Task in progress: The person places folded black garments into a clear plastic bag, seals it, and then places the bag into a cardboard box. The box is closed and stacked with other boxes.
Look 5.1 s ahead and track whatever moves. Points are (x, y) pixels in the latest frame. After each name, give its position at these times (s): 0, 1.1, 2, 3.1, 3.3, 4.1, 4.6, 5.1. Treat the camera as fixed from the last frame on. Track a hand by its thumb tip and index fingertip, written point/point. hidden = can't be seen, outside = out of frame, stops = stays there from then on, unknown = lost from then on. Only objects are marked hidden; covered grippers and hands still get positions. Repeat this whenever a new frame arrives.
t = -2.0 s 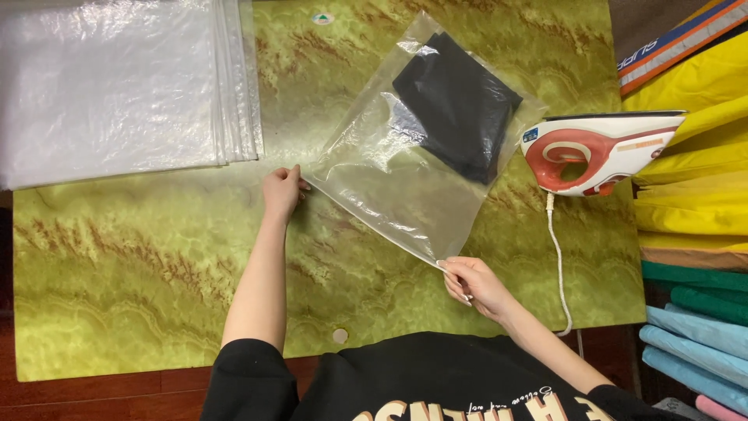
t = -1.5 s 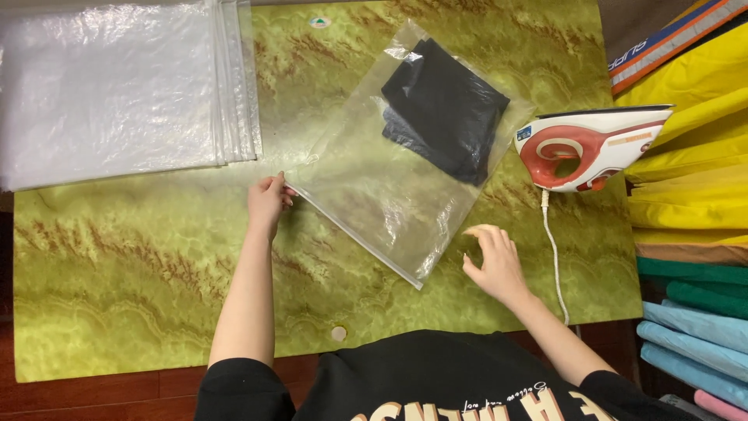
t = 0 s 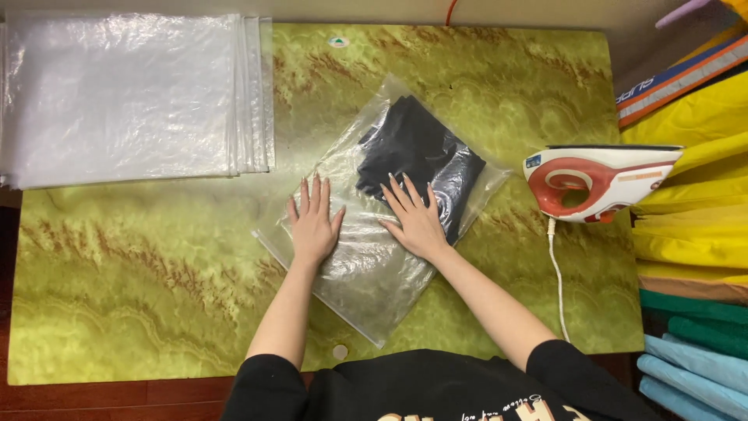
clear plastic bag with folded black garment: (388, 205) (384, 211) (388, 216) (403, 197) (411, 174) (415, 166) stops
left hand: (343, 209)/(327, 181) (261, 242)/(253, 247) (278, 247)/(285, 257) (289, 173)/(300, 186) (351, 107)/(362, 122) (332, 140)/(326, 143) (341, 140)/(330, 150) (327, 147)/(324, 158)
right hand: (383, 221)/(381, 188) (388, 221)/(394, 189) (435, 304)/(402, 261) (436, 250)/(426, 247) (456, 243)/(465, 257) (435, 243)/(441, 239) (444, 246)/(447, 243) (448, 250)/(452, 249)

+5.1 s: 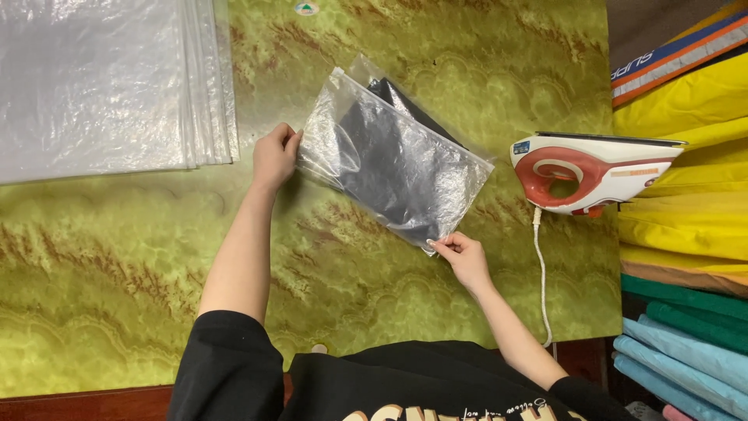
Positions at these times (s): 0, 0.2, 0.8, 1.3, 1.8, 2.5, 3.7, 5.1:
left hand: (298, 134)/(296, 146) (303, 131)/(295, 143) (300, 155)/(296, 167) (297, 149)/(293, 161) (306, 154)/(303, 167) (298, 153)/(298, 164) (349, 141)/(323, 109) (288, 181)/(312, 148)
right hand: (432, 246)/(435, 245) (439, 246)/(442, 246) (433, 246)/(436, 249) (437, 242)/(439, 247) (429, 238)/(423, 251) (426, 256)/(430, 270) (436, 199)/(463, 173) (419, 265)/(414, 219)

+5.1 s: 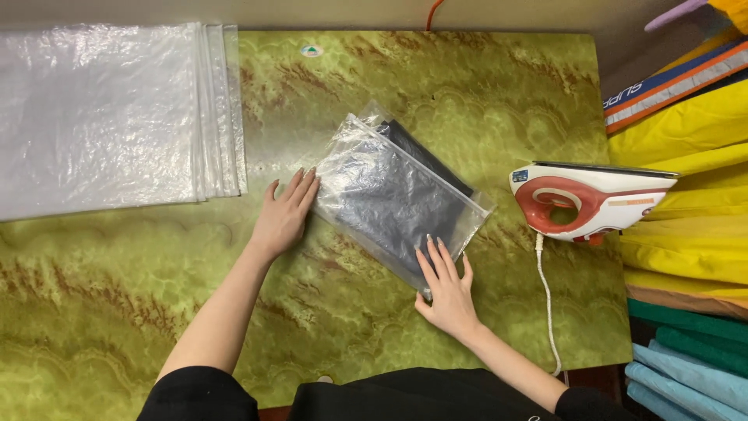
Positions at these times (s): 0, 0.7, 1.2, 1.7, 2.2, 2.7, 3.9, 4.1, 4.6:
clear plastic bag with folded black garment: (400, 198) (406, 194) (400, 275) (384, 265) (384, 264) (386, 255) (132, 291) (129, 294) (136, 294)
left hand: (292, 214)/(316, 182) (302, 204)/(313, 194) (288, 209)/(291, 217) (344, 232)/(330, 208) (324, 242)/(305, 216) (306, 259)/(302, 267) (137, 319)/(98, 308) (143, 318)/(104, 308) (149, 382)/(102, 383)
right hand: (422, 295)/(415, 250) (468, 266)/(462, 256) (516, 224)/(507, 220) (418, 220)/(431, 195) (454, 228)/(468, 207) (456, 245)/(458, 248) (192, 329)/(186, 288) (198, 366)/(182, 326) (185, 386)/(184, 340)

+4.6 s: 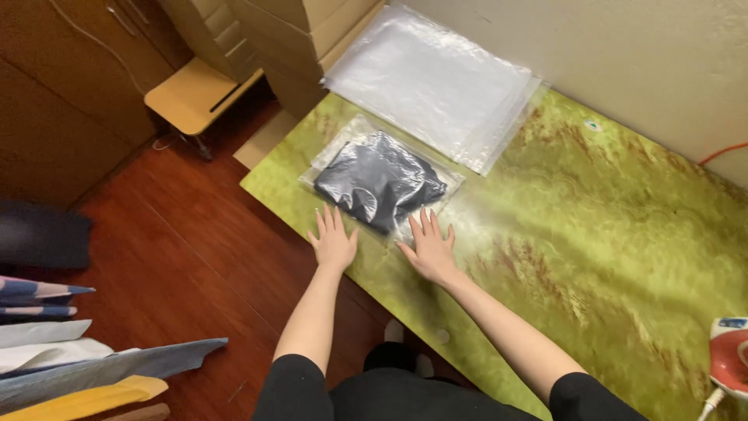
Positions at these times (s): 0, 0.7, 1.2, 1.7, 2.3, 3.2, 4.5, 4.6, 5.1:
brown cardboard box with hinged lid: hidden outside outside outside outside outside (472, 281) (491, 281) (575, 268)
left hand: (358, 232)/(337, 210) (230, 208)/(213, 195) (179, 143)/(167, 135) (136, 4)/(132, 8) outside outside (364, 187)/(376, 201) (395, 194)/(405, 204) (494, 208)/(494, 217)
right hand: (397, 242)/(410, 220) (260, 192)/(279, 169) (222, 107)/(255, 89) outside outside outside/(281, 0) (471, 418)/(485, 406) (508, 412)/(519, 404) (653, 393)/(645, 380)

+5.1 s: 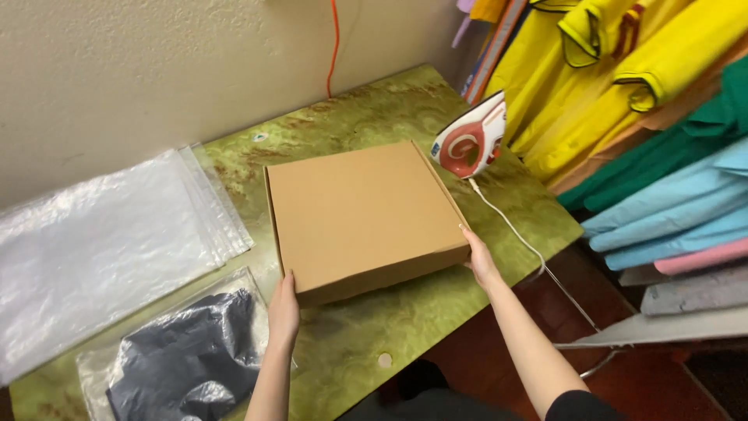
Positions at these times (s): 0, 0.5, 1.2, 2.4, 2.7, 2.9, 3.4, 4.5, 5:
brown cardboard box with hinged lid: (366, 219) (345, 186) (351, 186) (360, 169) (356, 164) (359, 161) (366, 176) (337, 159) (337, 160)
left hand: (286, 274)/(294, 272) (311, 250)/(297, 268) (303, 255)/(303, 276) (275, 196)/(263, 180) (268, 188)/(235, 169) (266, 182)/(227, 153) (237, 145)/(192, 125) (237, 142)/(236, 160) (242, 180)/(194, 180)
right hand: (465, 230)/(456, 226) (426, 186)/(431, 185) (435, 180)/(438, 186) (438, 120)/(448, 78) (431, 123)/(443, 110) (434, 117)/(450, 109) (449, 77)/(454, 84) (402, 75)/(411, 88) (398, 81)/(416, 49)

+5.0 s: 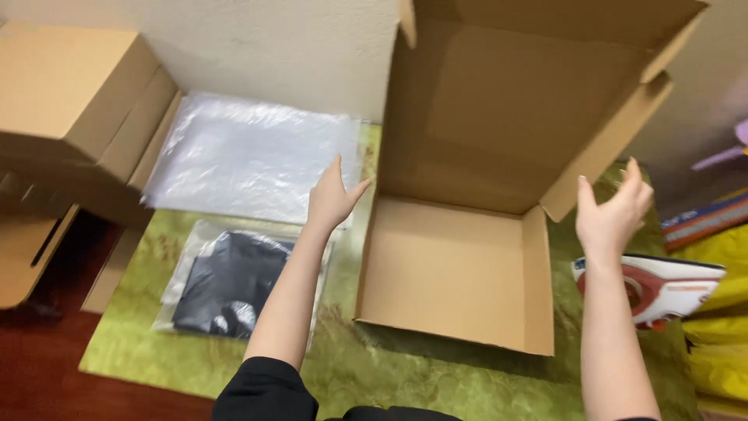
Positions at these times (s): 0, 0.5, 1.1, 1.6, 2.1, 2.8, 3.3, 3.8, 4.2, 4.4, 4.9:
clear plastic bag with folded black garment: (234, 285) (251, 285) (250, 286) (248, 286) (326, 279) (455, 264) stops
left hand: (369, 180)/(337, 156) (199, 258)/(188, 259) (184, 270)/(175, 281) (178, 276)/(177, 284) (232, 264)/(226, 283) (401, 245)/(394, 252) (454, 252)/(445, 222) (440, 253)/(428, 225) (422, 128)/(364, 105) (400, 121)/(397, 118) (375, 198)/(376, 199)
right hand: (584, 182)/(633, 162) (308, 273)/(323, 238) (308, 266)/(333, 265) (315, 259)/(319, 266) (417, 239)/(420, 252) (521, 254)/(523, 258) (464, 244)/(478, 224) (485, 250)/(505, 233) (618, 160)/(699, 146) (602, 155)/(601, 182) (593, 216)/(591, 245)

